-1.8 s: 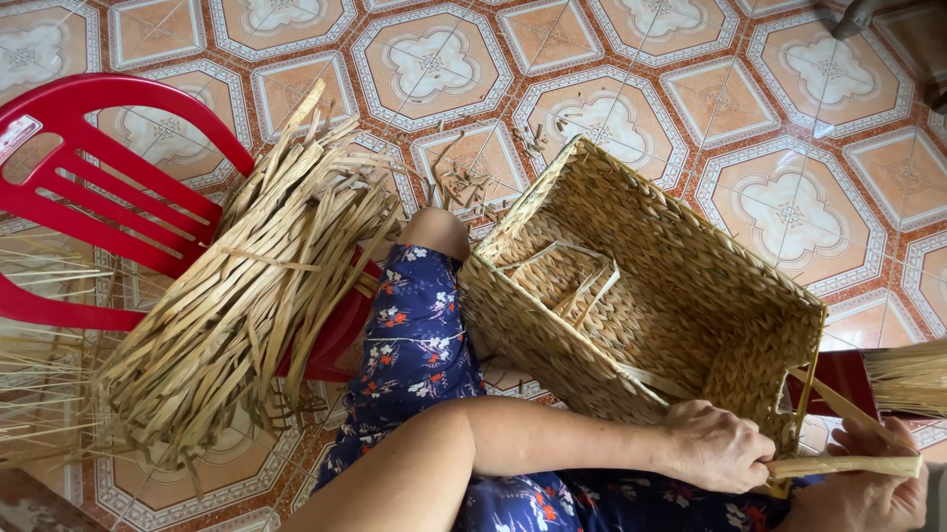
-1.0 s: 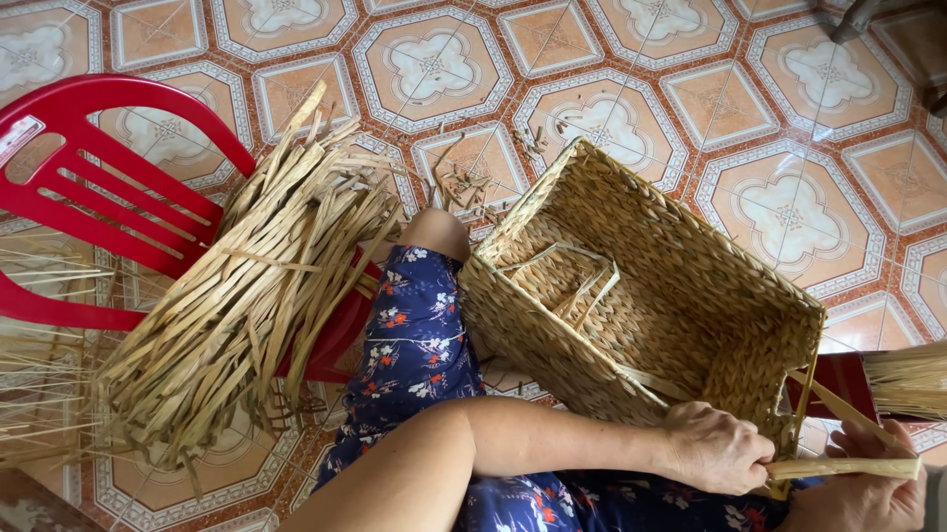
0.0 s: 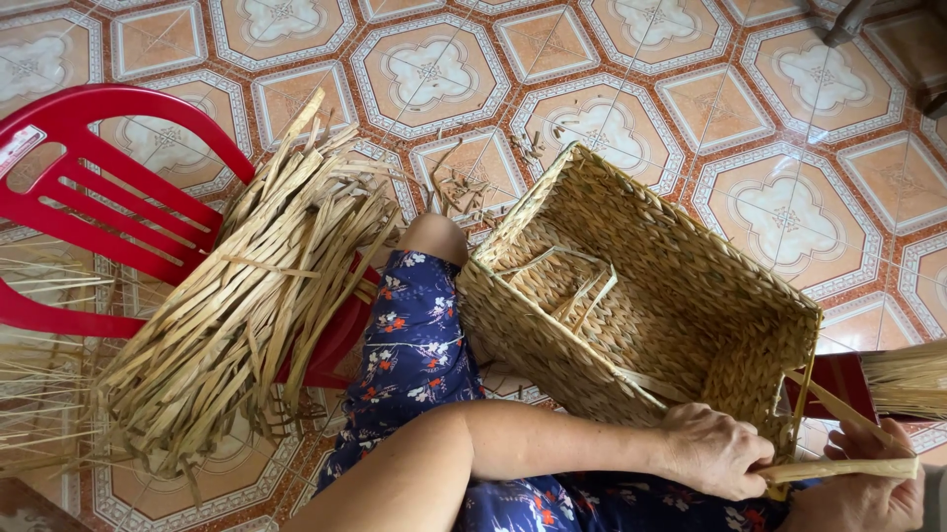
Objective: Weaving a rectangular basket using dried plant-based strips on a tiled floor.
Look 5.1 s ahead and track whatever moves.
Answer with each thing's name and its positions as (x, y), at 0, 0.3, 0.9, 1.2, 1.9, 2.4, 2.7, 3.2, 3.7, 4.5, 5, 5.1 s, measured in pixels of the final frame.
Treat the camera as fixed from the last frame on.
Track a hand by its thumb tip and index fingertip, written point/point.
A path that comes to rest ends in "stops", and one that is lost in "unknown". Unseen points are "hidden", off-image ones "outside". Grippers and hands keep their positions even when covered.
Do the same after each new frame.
rectangular woven basket: (638, 307) (637, 306) (638, 305) (638, 306) (637, 304) (607, 279) (631, 298) (654, 312) (650, 307) (662, 309) (652, 307) (651, 304)
dried weaving strip: (852, 468) (852, 466) (860, 468) (867, 470) (863, 473) (868, 411) (832, 407) (879, 456) (877, 457) (809, 434) (780, 441) (765, 450)
left hand: (754, 483)/(753, 468) (760, 476)/(749, 465) (757, 473)/(756, 464) (754, 472)/(749, 466) (764, 490)/(750, 468) (745, 452)/(725, 445) (745, 451)/(726, 442) (765, 496)/(752, 473) (744, 490)/(754, 455) (760, 488)/(752, 465) (754, 476)/(736, 457) (753, 473)/(730, 456)
right hand: (907, 455)/(876, 426) (903, 453)/(875, 426) (906, 445)/(903, 431) (884, 437)/(917, 430) (892, 448)/(927, 441) (905, 370)/(923, 367) (851, 393)/(857, 379) (901, 436)/(883, 434) (882, 447)/(858, 443) (801, 457)/(806, 434) (747, 508)/(763, 507) outside

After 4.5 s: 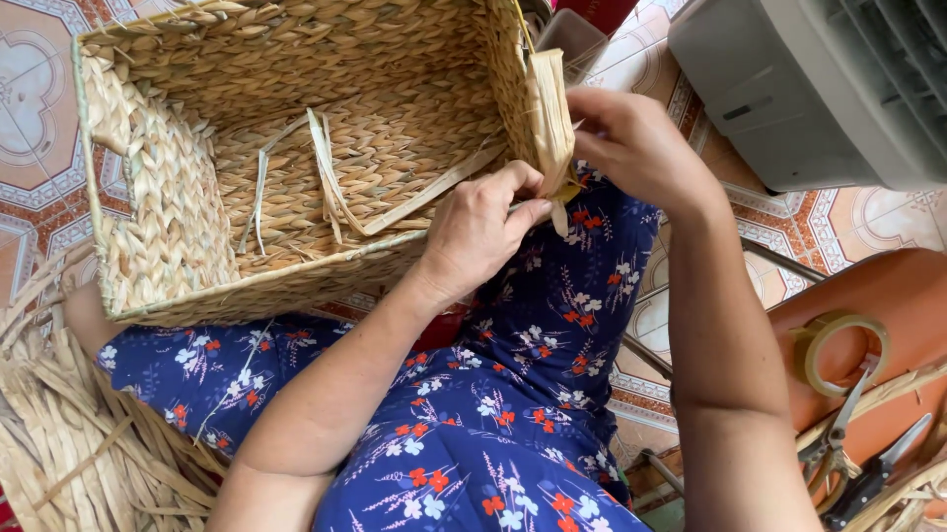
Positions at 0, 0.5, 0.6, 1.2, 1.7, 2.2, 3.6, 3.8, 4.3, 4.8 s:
dried weaving strip: (549, 106) (531, 144) (534, 162) (637, 287) (722, 324) (588, 70) (551, 120) (537, 123) (539, 164) (669, 277)
left hand: (552, 203)/(535, 188) (543, 195)/(526, 191) (542, 193)/(523, 194) (541, 194)/(518, 201) (540, 213)/(544, 197) (554, 211)/(535, 199) (558, 205)/(539, 192) (549, 189)/(529, 194) stops
right hand: (560, 135)/(548, 109) (562, 227)/(564, 217) (581, 241)/(580, 240) (569, 255)/(556, 237) (679, 300)/(668, 288) outside/(609, 13) (539, 130)/(533, 131) (586, 192)/(576, 173) (597, 238)/(600, 238) (610, 261)/(617, 214)

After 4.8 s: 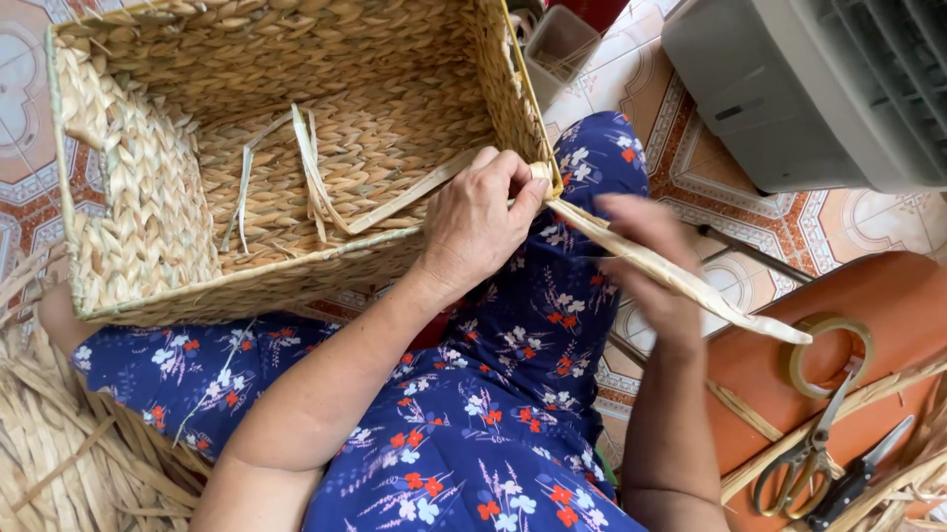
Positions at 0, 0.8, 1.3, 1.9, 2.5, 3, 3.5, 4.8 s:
rectangular woven basket: (293, 152) (299, 151) (311, 148) (287, 162) (344, 153) (354, 149) (364, 130) (290, 139)
dried weaving strip: (669, 273) (708, 315) (701, 362) (630, 358) (586, 268) (583, 243) (593, 248) (622, 87)
left hand: (547, 178)/(524, 187) (549, 206)/(553, 184) (588, 257)/(596, 240) (559, 247)/(558, 242) (550, 205)/(548, 196) (556, 196)/(568, 178) (565, 183)/(576, 166) (548, 194)/(534, 184)
right hand: (610, 257)/(616, 210) (674, 291)/(667, 278) (640, 322)/(642, 308) (635, 270)/(623, 251) (593, 192)/(576, 187) (678, 153)/(670, 155) unknown

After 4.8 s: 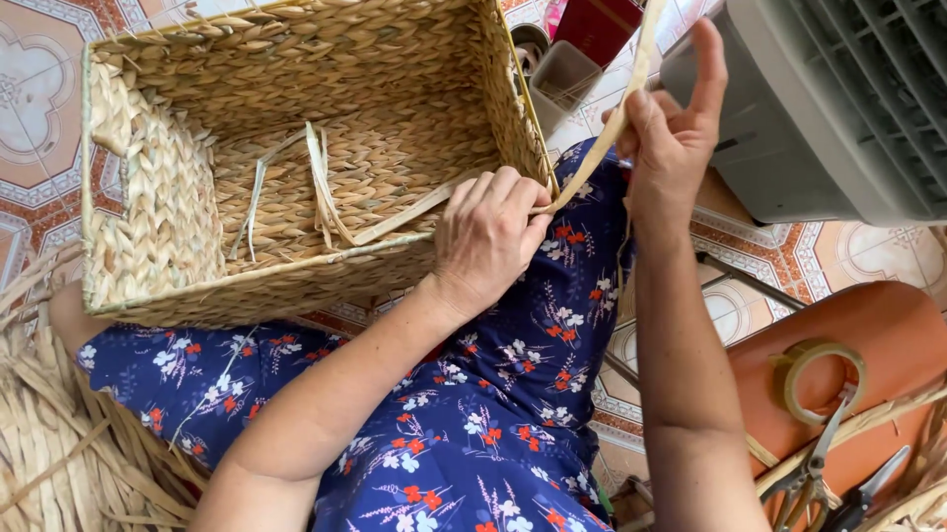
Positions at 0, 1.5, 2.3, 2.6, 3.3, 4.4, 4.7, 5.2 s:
dried weaving strip: (621, 115) (546, 162) (656, 259) (669, 264) (689, 198) (698, 189) (697, 190) (704, 182)
left hand: (551, 214)/(538, 204) (555, 227)/(540, 186) (553, 182)/(528, 190) (553, 185)/(528, 192) (544, 191)/(553, 174) (450, 412)/(434, 400) (504, 257)/(481, 177) (504, 234)/(489, 194)
right hand: (635, 92)/(671, 49) (536, 137)/(521, 130) (739, 309)/(718, 317) (607, 273)/(617, 213) (698, 209)/(652, 239) (697, 202)/(653, 228) stops

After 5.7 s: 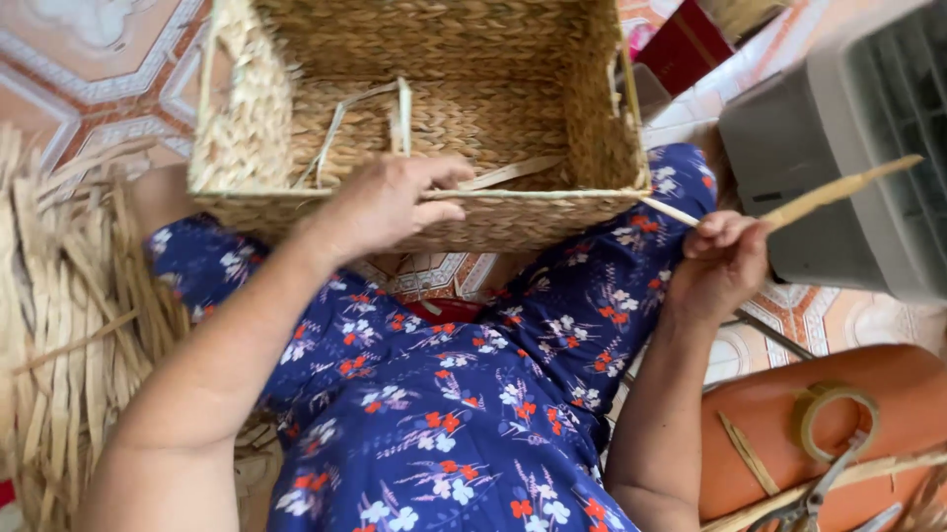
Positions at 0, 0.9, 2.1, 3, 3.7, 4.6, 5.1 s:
rectangular woven basket: (422, 112) (425, 116) (415, 96) (396, 82) (407, 113) (276, 257) (297, 254)
dried weaving strip: (777, 219) (777, 216) (790, 196) outside outside (275, 248) (286, 236)
left hand: (459, 219)/(462, 180) (417, 208)/(405, 198) (520, 196)/(530, 177) (628, 127)/(620, 91) (422, 258)/(412, 206) (218, 272)/(207, 263) (224, 283)/(223, 286)
right hand: (776, 227)/(728, 244) (786, 225)/(733, 241) (796, 204)/(744, 217) (646, 68)/(646, 44) (681, 35)/(674, 11) unknown

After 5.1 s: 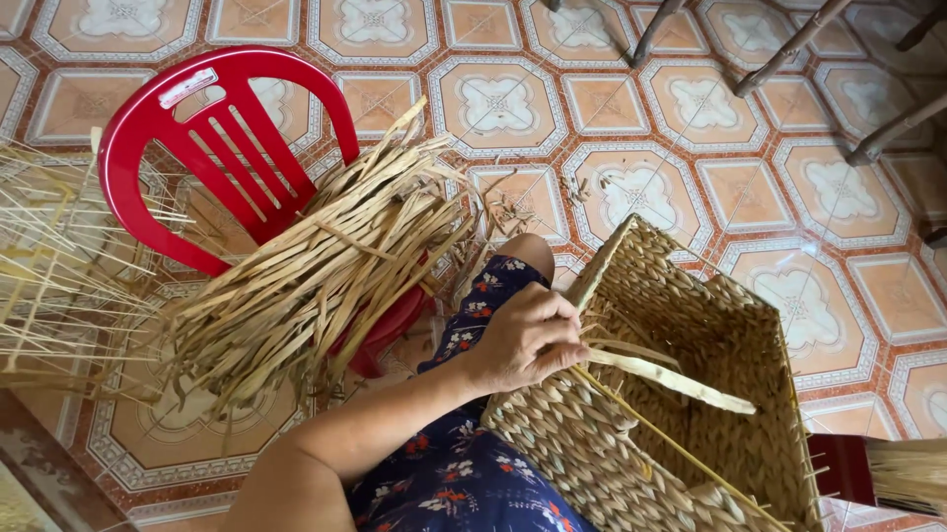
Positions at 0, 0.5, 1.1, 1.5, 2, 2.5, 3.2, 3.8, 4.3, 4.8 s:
rectangular woven basket: (661, 392) (661, 387) (657, 380) (667, 384) (706, 372) (711, 368) stops
dried weaving strip: (669, 378) (657, 342) (627, 344) (656, 342) (642, 331) (632, 324) (637, 355) (636, 352) (542, 450) (555, 470)
left hand: (583, 349)/(567, 344) (583, 340)/(576, 342) (583, 345)/(574, 350) (577, 374)/(577, 352) (589, 377)/(590, 363) (584, 377)/(586, 351) (577, 355)/(587, 351) (576, 359)/(585, 355) (576, 357)/(577, 349) (577, 366)/(590, 348)

